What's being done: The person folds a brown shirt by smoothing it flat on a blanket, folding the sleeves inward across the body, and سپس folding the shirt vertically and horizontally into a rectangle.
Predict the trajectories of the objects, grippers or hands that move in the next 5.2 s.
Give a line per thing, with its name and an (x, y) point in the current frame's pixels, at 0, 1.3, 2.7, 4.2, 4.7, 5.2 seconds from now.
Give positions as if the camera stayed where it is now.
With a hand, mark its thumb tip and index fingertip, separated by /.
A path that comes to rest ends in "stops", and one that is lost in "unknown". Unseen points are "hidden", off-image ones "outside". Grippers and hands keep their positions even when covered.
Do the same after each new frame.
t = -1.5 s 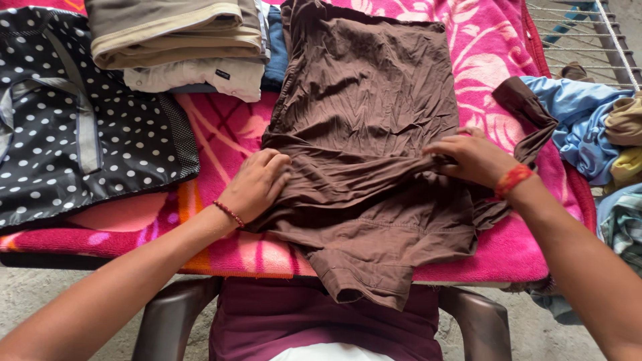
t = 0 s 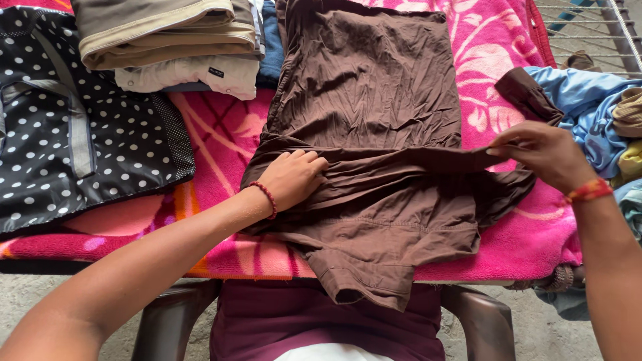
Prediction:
left hand: (322, 182)/(322, 170) (324, 218)/(334, 167) (303, 196)/(297, 155) (284, 185)/(278, 155) (298, 200)/(272, 151) (298, 200)/(272, 151)
right hand: (498, 152)/(497, 144) (501, 169)/(500, 125) (312, 207)/(306, 178) (290, 193)/(295, 160) (381, 173)/(388, 145) (437, 161)/(448, 136)

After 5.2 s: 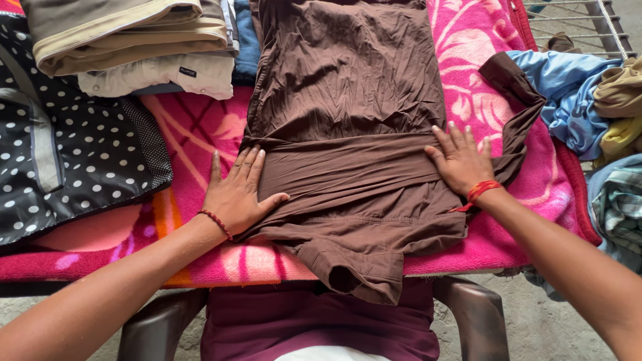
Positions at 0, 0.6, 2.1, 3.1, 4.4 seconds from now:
left hand: (286, 196)/(258, 148) (261, 156)/(266, 131) (250, 139)/(243, 139) (228, 130)/(226, 138) (289, 185)/(276, 146)
right hand: (426, 151)/(436, 125) (463, 139)/(473, 121) (447, 56)/(453, 33) (307, 22)/outside (264, 107)/(275, 75)

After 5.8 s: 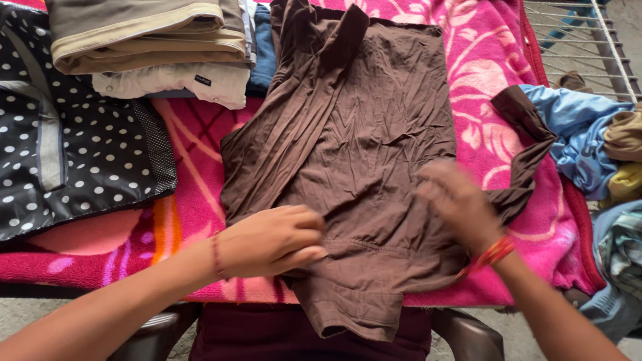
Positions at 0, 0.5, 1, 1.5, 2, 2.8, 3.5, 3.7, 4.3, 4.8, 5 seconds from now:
left hand: (317, 258)/(315, 249) (417, 234)/(438, 212) (439, 71)/(434, 86) (310, 69)/(310, 72) (239, 107)/(270, 114) (319, 141)/(323, 128) (284, 132)/(285, 127) (295, 133)/(288, 128) (364, 163)/(372, 148) (422, 208)/(426, 201) (417, 220)/(423, 211)
right hand: (427, 193)/(430, 175) (537, 155)/(524, 163) (467, 126)/(464, 96) (370, 190)/(361, 144) (388, 198)/(388, 180) (367, 148)/(370, 146) (361, 151)/(368, 156) (384, 164)/(386, 164) (389, 133)/(390, 151) (387, 141)/(403, 157) (394, 131)/(415, 149)

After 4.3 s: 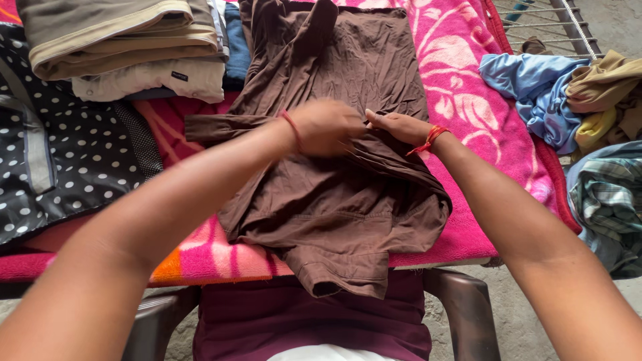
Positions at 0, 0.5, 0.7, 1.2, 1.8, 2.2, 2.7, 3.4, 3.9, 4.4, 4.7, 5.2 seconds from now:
left hand: (348, 149)/(354, 134) (407, 185)/(410, 179) (403, 197)/(408, 187) (420, 195)/(436, 182) (433, 221)/(449, 219) (379, 193)/(395, 184) (338, 158)/(342, 153) (303, 175)/(315, 163) (298, 181)/(300, 174) (289, 159)/(296, 152) (279, 162)/(285, 154) (273, 120)/(238, 100)
right hand: (371, 120)/(374, 139) (370, 128)/(387, 143) (376, 117)/(398, 133) (379, 112)/(381, 128) (374, 121)/(374, 125) (373, 127)/(371, 125) (340, 129)/(339, 130) (326, 120)/(330, 123) (315, 106)/(317, 109) (286, 128)/(284, 128) (290, 102)/(292, 103) (309, 139)/(311, 103)

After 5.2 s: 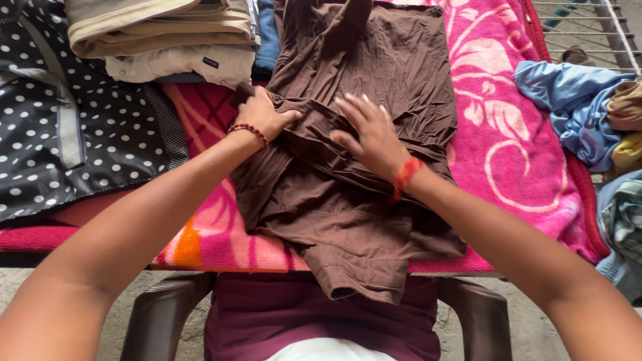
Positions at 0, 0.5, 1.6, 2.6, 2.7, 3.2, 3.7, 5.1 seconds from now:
left hand: (296, 114)/(262, 91) (280, 112)/(234, 82) (386, 184)/(382, 144) (363, 168)/(358, 129) (357, 170)/(351, 132) (295, 136)/(285, 101) (273, 111)/(237, 91) outside
right hand: (333, 136)/(338, 99) (389, 171)/(393, 140) (379, 199)/(398, 150) (354, 189)/(366, 143) (353, 192)/(364, 148) (405, 190)/(417, 155) (421, 170)/(432, 131) (432, 160)/(432, 135)

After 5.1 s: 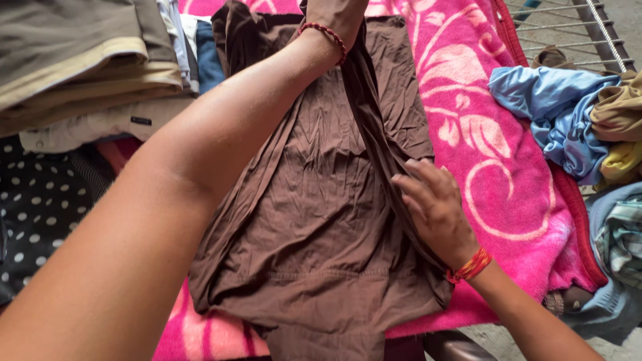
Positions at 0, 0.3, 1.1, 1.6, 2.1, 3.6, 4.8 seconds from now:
brown long-sleeved shirt: (331, 186) (327, 181) (324, 188) (324, 190) (330, 201) stops
left hand: (349, 6)/(350, 5) (330, 46)/(332, 46) (323, 60)/(314, 55) (313, 68)/(288, 56) (294, 91)/(289, 88) (305, 72)/(275, 43) (406, 186)/(410, 168)
right hand: (403, 199)/(399, 172) (386, 167)/(402, 137) (408, 165)/(424, 148) (377, 144)/(387, 110) (350, 78)/(361, 52) (353, 78)/(372, 53) (393, 68)/(412, 47)

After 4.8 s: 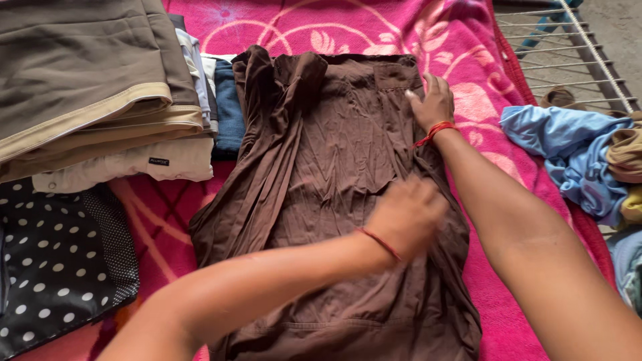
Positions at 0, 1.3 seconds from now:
brown long-sleeved shirt: (339, 221) (315, 220)
left hand: (428, 217)/(431, 199) (386, 254)/(400, 232)
right hand: (406, 95)/(425, 74) (382, 72)/(384, 55)

